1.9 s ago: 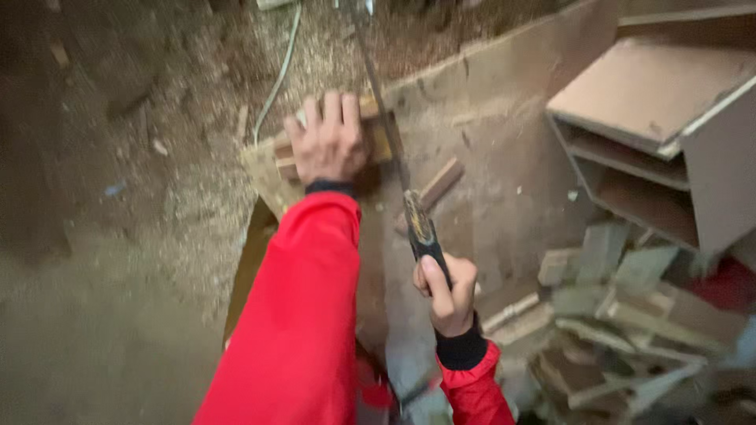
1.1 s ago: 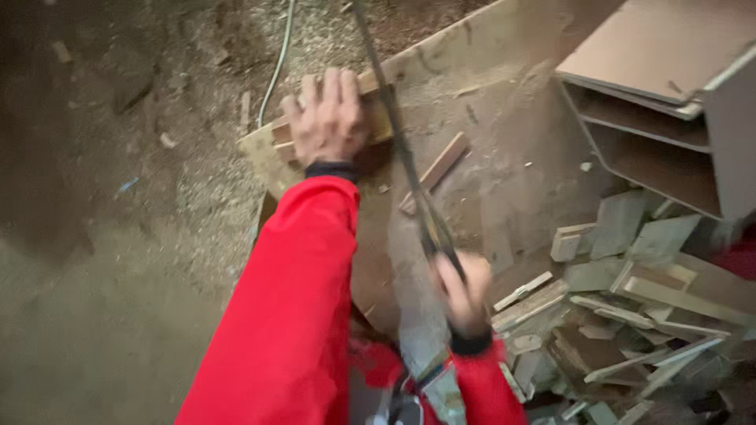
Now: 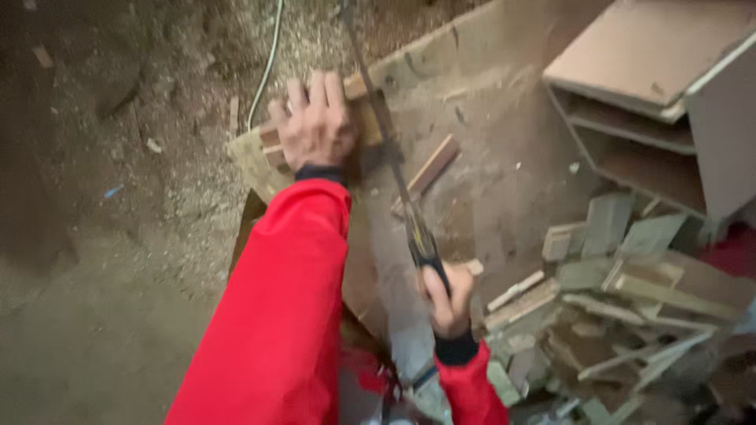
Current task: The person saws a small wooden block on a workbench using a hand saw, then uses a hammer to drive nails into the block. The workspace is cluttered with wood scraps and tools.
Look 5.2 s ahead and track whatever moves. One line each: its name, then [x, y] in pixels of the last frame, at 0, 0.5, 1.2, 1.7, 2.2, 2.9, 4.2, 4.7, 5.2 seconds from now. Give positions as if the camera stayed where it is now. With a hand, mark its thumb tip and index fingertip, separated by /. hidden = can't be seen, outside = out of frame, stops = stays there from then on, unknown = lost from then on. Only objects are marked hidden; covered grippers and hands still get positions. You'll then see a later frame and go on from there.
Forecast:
hand saw with black handle: [397, 171] [410, 208] [405, 176] [397, 150] [396, 158] [414, 277] [407, 194] [414, 244] [406, 250]
small wooden block: [320, 128] [320, 116] [324, 114] [327, 127] [327, 143] [323, 157] [325, 117] [325, 113] [324, 130]
right hand: [430, 275]/[434, 297] [442, 320]/[441, 334] [440, 283]/[438, 288] [424, 267]/[422, 288] [423, 269]/[425, 288] [433, 342]/[428, 355] [429, 309]/[427, 327] [429, 294]/[427, 302] [420, 321]/[418, 332]

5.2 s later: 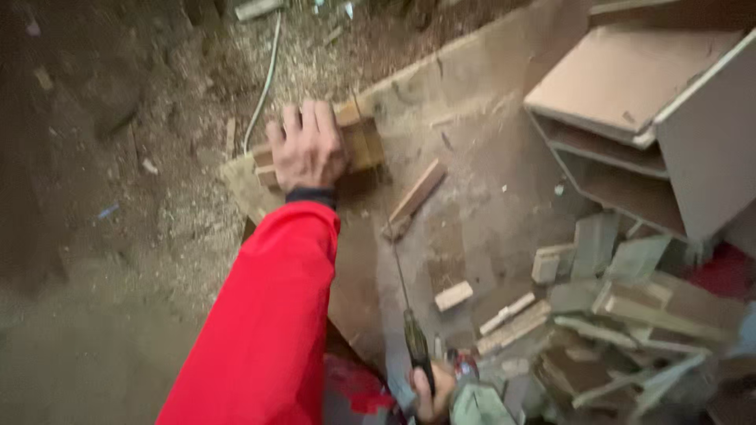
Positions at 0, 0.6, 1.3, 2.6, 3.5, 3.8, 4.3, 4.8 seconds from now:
hand saw with black handle: [398, 266] [390, 192] [398, 232] [402, 167] [436, 174] [422, 160] [419, 163] [407, 172]
small wooden block: [314, 151] [312, 141] [314, 127] [335, 153] [347, 124] [356, 146] [355, 142] [361, 141]
left hand: [325, 112]/[324, 114] [334, 119]/[330, 112] [327, 100]/[323, 96] [355, 135]/[364, 119] [371, 155]/[376, 110] [362, 155]/[376, 124] [362, 149]/[372, 122] [365, 151]/[370, 124]
right hand: [412, 337]/[412, 348] [416, 292]/[414, 305] [412, 319]/[411, 332] [383, 295]/[369, 310] [414, 273]/[405, 283] [403, 261]/[396, 272] [391, 272]/[386, 278] [375, 281]/[369, 284]

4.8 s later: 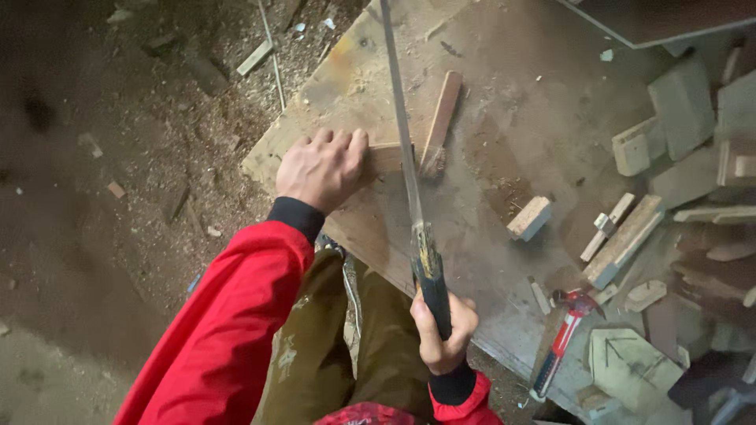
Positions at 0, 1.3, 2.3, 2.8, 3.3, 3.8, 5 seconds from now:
hand saw with black handle: [409, 171] [407, 183] [408, 190] [404, 169] [405, 140] [405, 184] [407, 170]
left hand: [360, 168]/[353, 139] [345, 153]/[353, 136] [346, 155]/[356, 137] [352, 155]/[354, 136] [346, 154]/[356, 134] [349, 153]/[361, 132] [350, 148]/[358, 128]
right hand: [420, 299]/[417, 303] [416, 325]/[414, 337] [413, 314]/[408, 331] [410, 293]/[411, 316] [410, 272]/[410, 302] [410, 305]/[408, 330] [410, 295]/[407, 320]

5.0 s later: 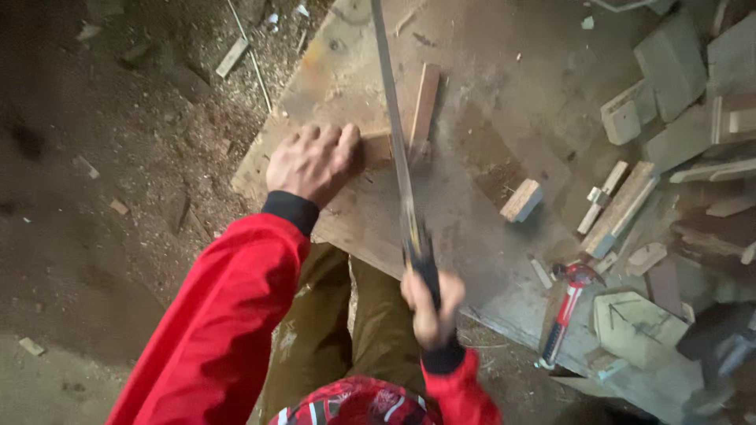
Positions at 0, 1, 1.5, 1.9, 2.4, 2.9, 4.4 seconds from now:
hand saw with black handle: [400, 159] [404, 181] [408, 202] [397, 166] [408, 189] [406, 206] [403, 221]
small wooden block: [338, 150] [338, 150] [337, 150] [332, 152] [335, 154] [329, 153] [322, 177]
left hand: [341, 144]/[347, 123] [365, 158]/[344, 127] [348, 153]/[343, 126] [337, 147]/[337, 134] [335, 149]/[340, 119] [337, 145]/[334, 119] [320, 177]/[317, 159]
right hand: [418, 282]/[418, 305] [435, 313]/[437, 336] [442, 317]/[442, 344] [438, 287]/[439, 306] [447, 320]/[448, 337] [442, 318]/[444, 339] [473, 302]/[496, 333]

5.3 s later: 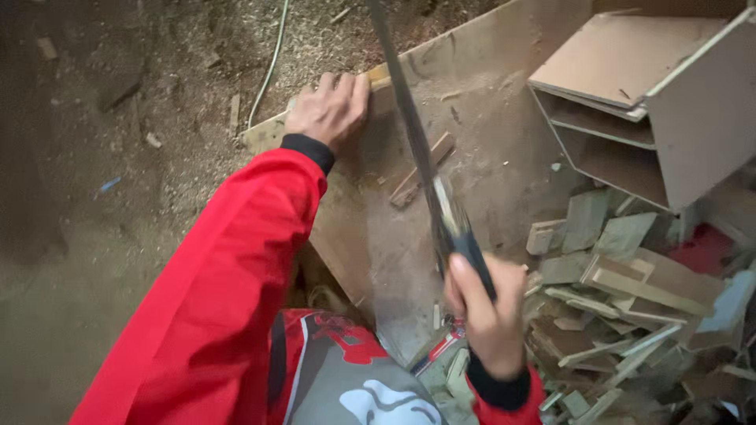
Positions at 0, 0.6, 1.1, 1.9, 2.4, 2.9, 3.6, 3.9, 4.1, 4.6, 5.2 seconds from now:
hand saw with black handle: [424, 165] [431, 177] [423, 163] [416, 233] [411, 188] [430, 132] [449, 103] [457, 96] [453, 88] [451, 90] [416, 116]
small wooden block: [343, 100] [342, 108] [353, 113] [353, 106] [342, 104] [335, 102] [317, 98] [323, 98] [321, 94] [321, 88] [327, 116]
left hand: [343, 106]/[350, 88] [346, 107]/[354, 81] [358, 120]/[367, 102] [350, 108]/[378, 87] [344, 106]/[368, 82] [335, 128]/[328, 84] [341, 132]/[331, 56] [332, 131]/[342, 72] [321, 137]/[341, 73] [347, 153]/[357, 79] [349, 108]/[324, 70]
right hand: [462, 275]/[468, 314] [448, 236]/[457, 288] [442, 239]/[445, 279] [416, 289]/[409, 325] [415, 269]/[418, 305] [455, 235]/[454, 271] [475, 216]/[469, 254] [473, 213]/[468, 249] [471, 210]/[469, 247] [472, 205]/[469, 243] [443, 210]/[448, 239]

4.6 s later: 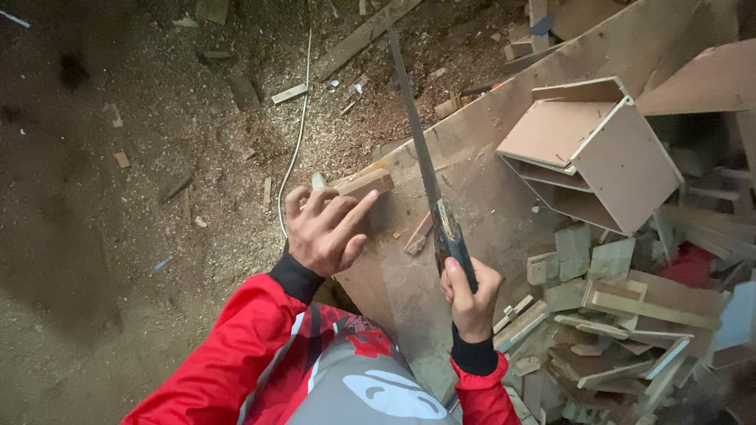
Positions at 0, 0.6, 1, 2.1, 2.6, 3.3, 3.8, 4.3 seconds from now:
hand saw with black handle: [431, 184] [409, 200] [399, 200] [397, 203] [420, 240] [414, 215] [427, 236] [433, 226]
left hand: [367, 231]/[373, 190] [362, 192]/[344, 169] [364, 209]/[345, 179] [354, 208]/[334, 181] stops
right hand: [452, 259]/[452, 286] [433, 263]/[438, 284] [416, 266]/[426, 270] [425, 282]/[430, 292] [449, 292]/[452, 310] [436, 284]/[447, 299] [461, 306]/[466, 326] [466, 278]/[476, 301]

